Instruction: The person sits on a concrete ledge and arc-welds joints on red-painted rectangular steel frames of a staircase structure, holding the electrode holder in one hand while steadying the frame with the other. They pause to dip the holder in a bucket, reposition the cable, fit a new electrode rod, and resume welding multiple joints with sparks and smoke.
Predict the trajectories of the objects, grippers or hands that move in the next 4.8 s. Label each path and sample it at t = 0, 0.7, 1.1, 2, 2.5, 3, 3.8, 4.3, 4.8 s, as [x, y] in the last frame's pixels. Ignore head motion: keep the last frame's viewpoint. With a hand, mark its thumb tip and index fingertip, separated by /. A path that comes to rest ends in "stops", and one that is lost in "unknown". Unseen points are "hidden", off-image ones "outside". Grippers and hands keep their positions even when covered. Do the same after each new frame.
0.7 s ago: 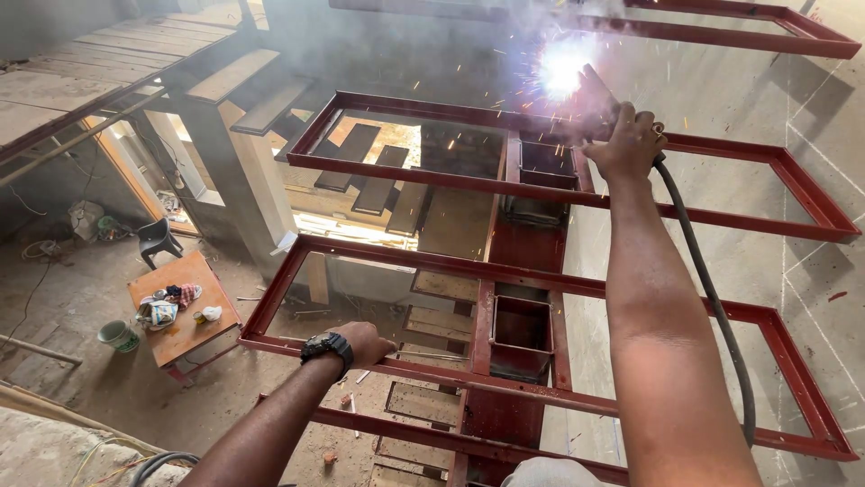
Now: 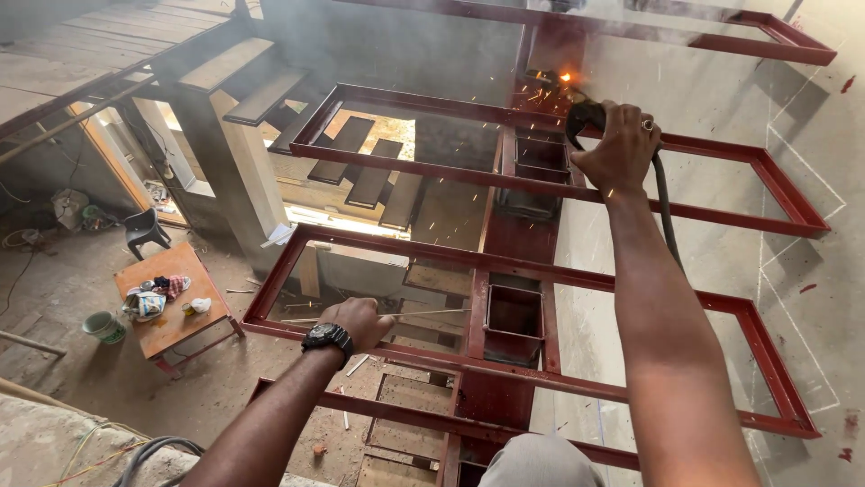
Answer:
black electrode holder with cable: [587, 118] [554, 242] [601, 337] outside outside outside outside outside outside
spare welding electrode rod: [399, 315] [410, 320] [416, 337] [413, 344] [399, 342] [367, 351] outside outside [464, 449]
left hand: [392, 318]/[372, 322] [407, 323]/[392, 327] [405, 337]/[394, 336] [396, 352]/[383, 339] [383, 354]/[368, 348] [348, 347]/[326, 354] [298, 417]/[288, 410] outside outside/[353, 478]
right hand: [576, 150]/[608, 105] [547, 292]/[586, 229] [557, 382]/[606, 316] outside outside outside outside outside outside

